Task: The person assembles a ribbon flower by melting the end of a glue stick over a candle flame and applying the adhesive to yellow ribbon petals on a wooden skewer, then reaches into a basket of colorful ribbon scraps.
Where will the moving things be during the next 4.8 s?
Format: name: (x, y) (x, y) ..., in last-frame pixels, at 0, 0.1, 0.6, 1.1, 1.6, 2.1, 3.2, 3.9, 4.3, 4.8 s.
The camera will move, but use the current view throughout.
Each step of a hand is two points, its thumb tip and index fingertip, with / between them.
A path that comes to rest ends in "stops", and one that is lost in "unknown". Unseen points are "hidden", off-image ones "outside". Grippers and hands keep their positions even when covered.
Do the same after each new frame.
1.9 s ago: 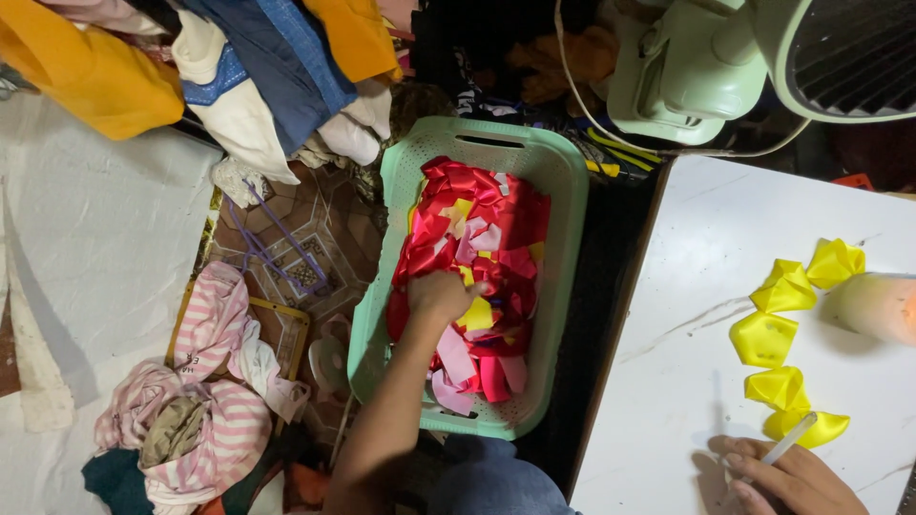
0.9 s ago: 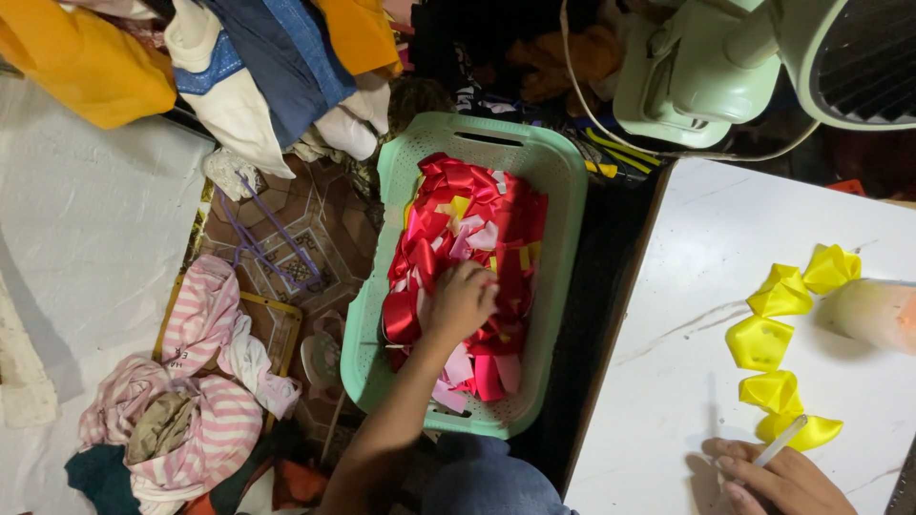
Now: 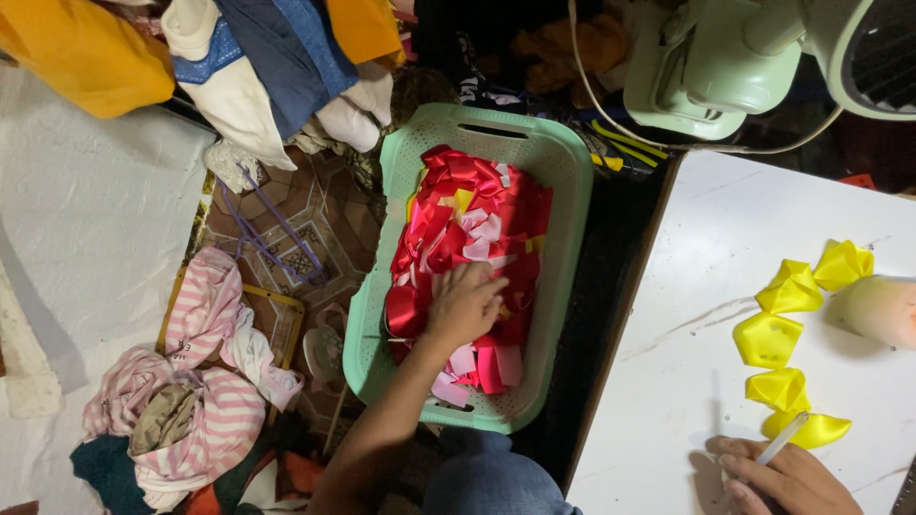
folded yellow ribbon petal: hidden hidden (508, 269) (725, 310) stops
left hand: (493, 298)/(504, 274) (504, 317)/(507, 305) (505, 282)/(503, 263) (672, 329)/(679, 282) (494, 235)/(488, 193) (520, 289)/(506, 302) (491, 213)/(467, 172) (523, 272)/(512, 263) (508, 228)/(491, 188) (490, 311)/(504, 296)
right hand: (730, 487)/(716, 459) (731, 488)/(716, 458) (729, 489)/(714, 458) (730, 490)/(718, 459) (734, 469)/(720, 454) (737, 485)/(723, 466) (739, 469)/(721, 455) (774, 466)/(766, 447) (830, 442)/(812, 424) (729, 461)/(714, 448)

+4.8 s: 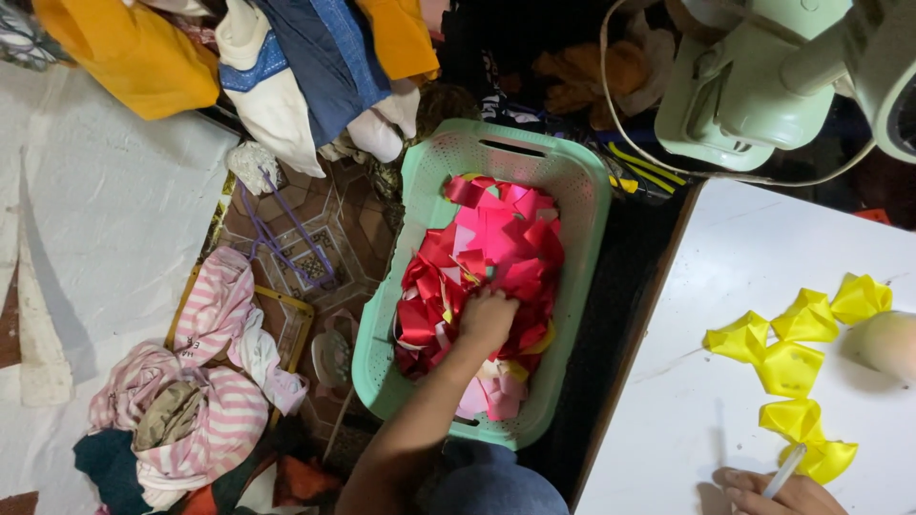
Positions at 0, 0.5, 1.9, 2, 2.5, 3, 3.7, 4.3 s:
pile of red and pink ribbon scraps: (479, 293) (481, 285) (479, 281) (477, 278) (475, 280) (477, 276) (482, 278) (477, 272)
left hand: (497, 325)/(511, 312) (480, 270)/(485, 251) (494, 248)/(492, 231) (518, 301)/(515, 269) (484, 352)/(480, 311) (467, 308)/(492, 267) (488, 225)/(477, 187) (504, 315)/(506, 283)
right hand: (735, 492)/(719, 477) (734, 504)/(717, 484) (732, 512)/(723, 494) (731, 510)/(723, 494) (729, 512)/(721, 498) (732, 510)/(722, 495) outside/(724, 498) (735, 508)/(726, 490)

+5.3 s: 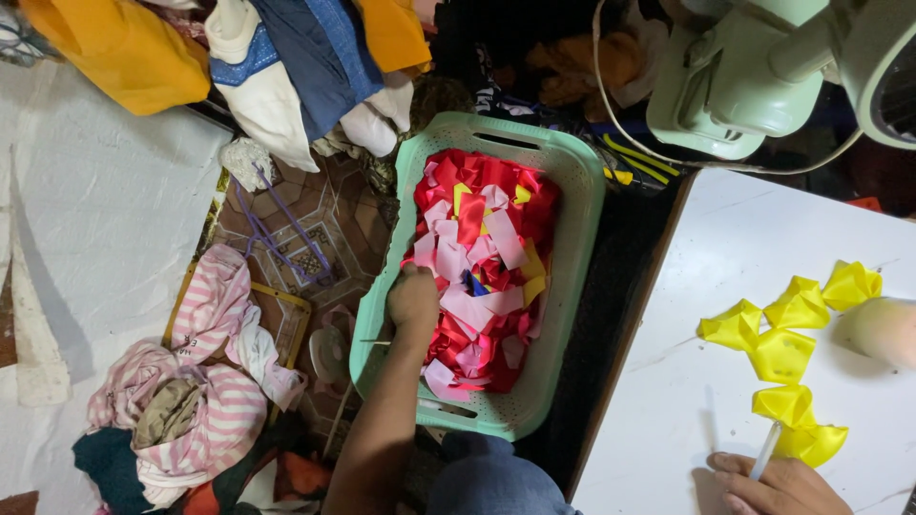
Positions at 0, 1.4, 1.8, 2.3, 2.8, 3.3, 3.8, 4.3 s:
left hand: (421, 287)/(422, 276) (719, 321)/(727, 298) (477, 305)/(462, 267) (483, 312)/(484, 305) (468, 214)/(465, 175) (487, 355)/(500, 298) (476, 280)/(488, 273) (492, 280)/(505, 262)

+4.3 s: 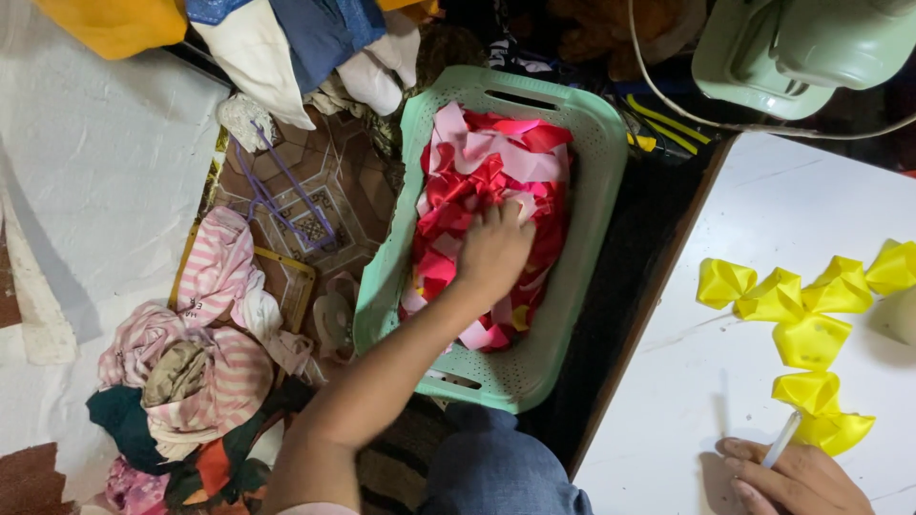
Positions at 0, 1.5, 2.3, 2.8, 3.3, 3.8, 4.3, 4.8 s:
folded yellow ribbon petal: hidden hidden hidden (462, 255) (473, 258) (466, 249) (466, 246) (717, 303)
left hand: (506, 247)/(519, 229) (477, 169)/(469, 155) (483, 292)/(485, 294) (451, 264)/(475, 253) (460, 259)/(474, 250) (465, 248)/(465, 254) (463, 245)/(458, 230) (686, 297)/(721, 292)

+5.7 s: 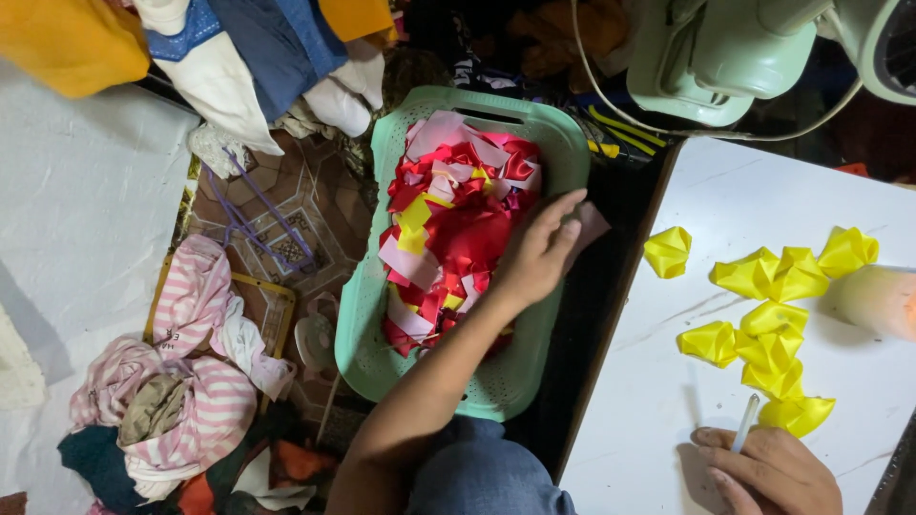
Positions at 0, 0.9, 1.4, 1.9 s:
left hand: (579, 229)/(585, 194) (462, 324)/(474, 286) (492, 330)/(492, 325) (459, 265)/(451, 275)

